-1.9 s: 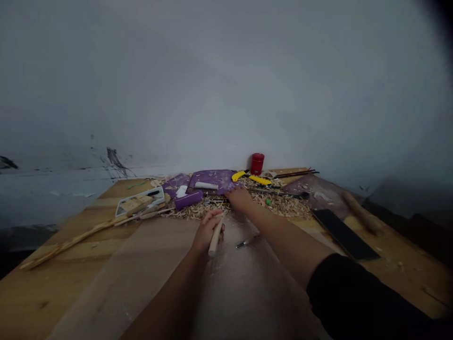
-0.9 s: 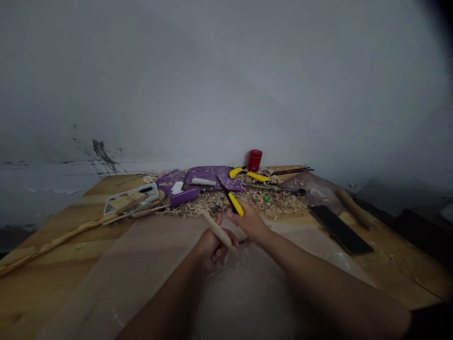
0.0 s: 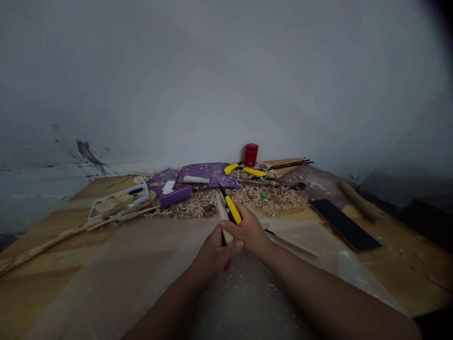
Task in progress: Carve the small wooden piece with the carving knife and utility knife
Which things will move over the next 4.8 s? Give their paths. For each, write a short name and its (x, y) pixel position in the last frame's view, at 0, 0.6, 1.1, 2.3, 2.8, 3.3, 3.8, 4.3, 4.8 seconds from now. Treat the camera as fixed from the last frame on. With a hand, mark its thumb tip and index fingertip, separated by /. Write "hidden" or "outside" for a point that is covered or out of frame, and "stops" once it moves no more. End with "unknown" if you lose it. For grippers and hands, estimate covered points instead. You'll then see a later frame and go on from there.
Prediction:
small pale wooden piece: (224, 221) (208, 212) (207, 212) (209, 215) stops
yellow and black utility knife: (231, 207) (231, 219) (235, 213) (238, 209) (239, 205) stops
left hand: (242, 241)/(236, 233) (221, 235)/(213, 236) stops
right hand: (223, 221)/(225, 205) (228, 227)/(223, 213) (229, 221)/(231, 208) (233, 216)/(235, 205) (233, 213)/(236, 205) (232, 213)/(235, 204) (231, 210)/(234, 203) (232, 206)/(238, 204) (233, 208)/(239, 208)

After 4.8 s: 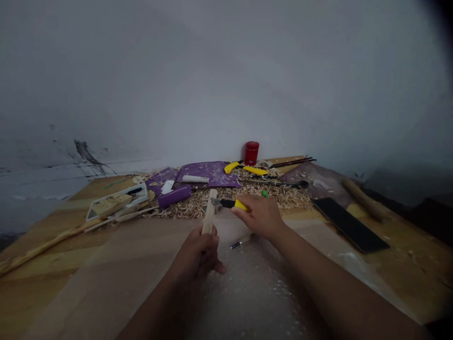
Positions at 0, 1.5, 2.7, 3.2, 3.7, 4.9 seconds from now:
yellow and black utility knife: (238, 205) (235, 210) (241, 202) (231, 222) (231, 223) (238, 208)
right hand: (232, 209)/(239, 208) (230, 215)/(233, 209) (238, 205)/(240, 201) (228, 224)/(230, 215) (227, 225)/(230, 214) (233, 214)/(236, 209)

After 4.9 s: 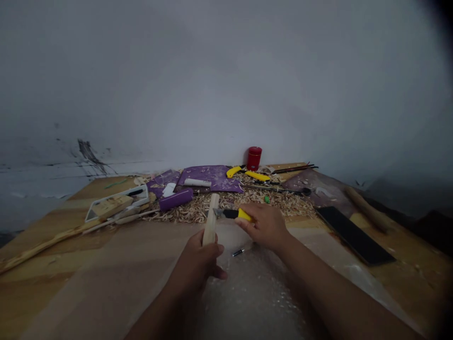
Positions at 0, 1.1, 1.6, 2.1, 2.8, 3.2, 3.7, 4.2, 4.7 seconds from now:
yellow and black utility knife: (242, 214) (238, 219) (249, 201) (234, 229) (236, 226) (254, 197) (242, 212) (251, 200) (243, 210)
left hand: (225, 247)/(217, 244) (225, 248)/(218, 244) (226, 249)/(219, 246) (225, 248)/(220, 239) (227, 250)/(220, 242) (228, 253)/(219, 248) (225, 251)/(217, 249) (224, 250)/(220, 251) (221, 234)/(228, 224)
right hand: (237, 220)/(240, 215) (232, 225)/(235, 216) (243, 206)/(248, 208) (232, 233)/(233, 224) (231, 231)/(234, 223) (250, 200)/(252, 201) (236, 220)/(236, 212) (249, 201)/(251, 200) (238, 216)/(241, 212)

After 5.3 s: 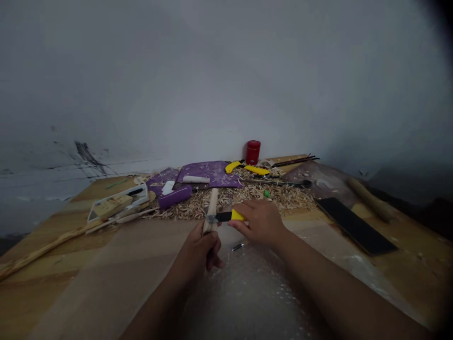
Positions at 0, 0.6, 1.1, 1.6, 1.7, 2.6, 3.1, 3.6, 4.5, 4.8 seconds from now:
small pale wooden piece: (210, 216) (214, 220) (218, 223) (214, 219) (216, 224) (219, 230) (218, 232) (220, 227) (218, 226) (232, 237)
yellow and black utility knife: (235, 215) (240, 205) (255, 189) (241, 219) (242, 216) (247, 213) (244, 220) (248, 203) (270, 180) (251, 201)
left hand: (219, 233)/(219, 231) (222, 235)/(224, 225) (227, 239)/(231, 231) (220, 237)/(224, 243) (221, 240)/(226, 248) (223, 253)/(230, 261) (221, 253)/(228, 263) (222, 247)/(229, 259) (223, 243)/(231, 258) (236, 257)/(243, 264)
right hand: (230, 222)/(235, 214) (235, 210)/(242, 205) (252, 190)/(257, 192) (233, 227)/(241, 221) (235, 225)/(243, 219) (240, 232)/(245, 222) (239, 236)/(245, 224) (237, 212)/(248, 210) (260, 181)/(262, 190) (235, 208)/(230, 195)

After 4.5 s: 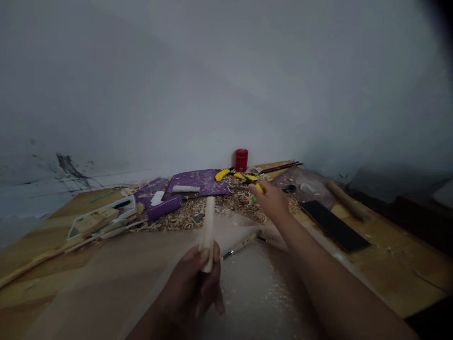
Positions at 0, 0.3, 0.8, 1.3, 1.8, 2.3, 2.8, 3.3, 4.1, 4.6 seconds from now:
small pale wooden piece: (207, 234) (222, 244) (205, 232) (202, 233) (203, 234) (203, 233) (207, 238) (207, 235) (214, 236) (207, 236)
yellow and black utility knife: (258, 187) (239, 208) (236, 208) (227, 221) (229, 215) (228, 214) (250, 195) (230, 220) (246, 195) (231, 219)
left hand: (212, 251)/(220, 265) (225, 263)/(232, 270) (217, 244)/(214, 241) (213, 246)/(210, 247) (213, 244)/(211, 246) (214, 242)/(213, 246) (219, 250)/(218, 254) (217, 248)/(216, 252) (221, 252)/(219, 258) (216, 249)/(215, 251)
right hand: (247, 188)/(251, 196) (224, 216)/(220, 203) (227, 214)/(225, 205) (218, 228)/(227, 218) (220, 221)/(230, 213) (218, 220)/(231, 214) (245, 191)/(253, 200) (218, 227)/(232, 220) (239, 195)/(249, 201) (219, 225)/(231, 217)

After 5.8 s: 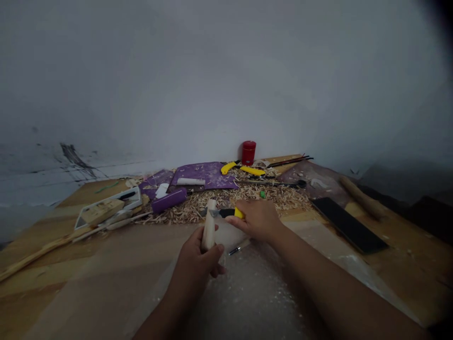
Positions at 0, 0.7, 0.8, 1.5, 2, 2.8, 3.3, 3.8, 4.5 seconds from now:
small pale wooden piece: (210, 228) (208, 229) (214, 232) (209, 231) (209, 237) (208, 236) (208, 236) (212, 232) (216, 232)
yellow and black utility knife: (238, 212) (236, 215) (242, 200) (234, 217) (235, 209) (236, 215) (237, 208) (241, 207) (250, 195)
left hand: (224, 244)/(218, 230) (220, 246)/(217, 233) (225, 251)/(221, 237) (219, 249)/(215, 250) (222, 255)/(218, 256) (221, 258)/(214, 253) (222, 259)/(214, 255) (222, 240)/(222, 239) (220, 241)/(222, 247)
right hand: (226, 218)/(239, 213) (225, 220)/(239, 213) (232, 207)/(245, 205) (221, 224)/(235, 216) (231, 207)/(242, 204) (223, 225)/(235, 216) (228, 212)/(240, 205) (230, 210)/(243, 210) (240, 198)/(251, 200)

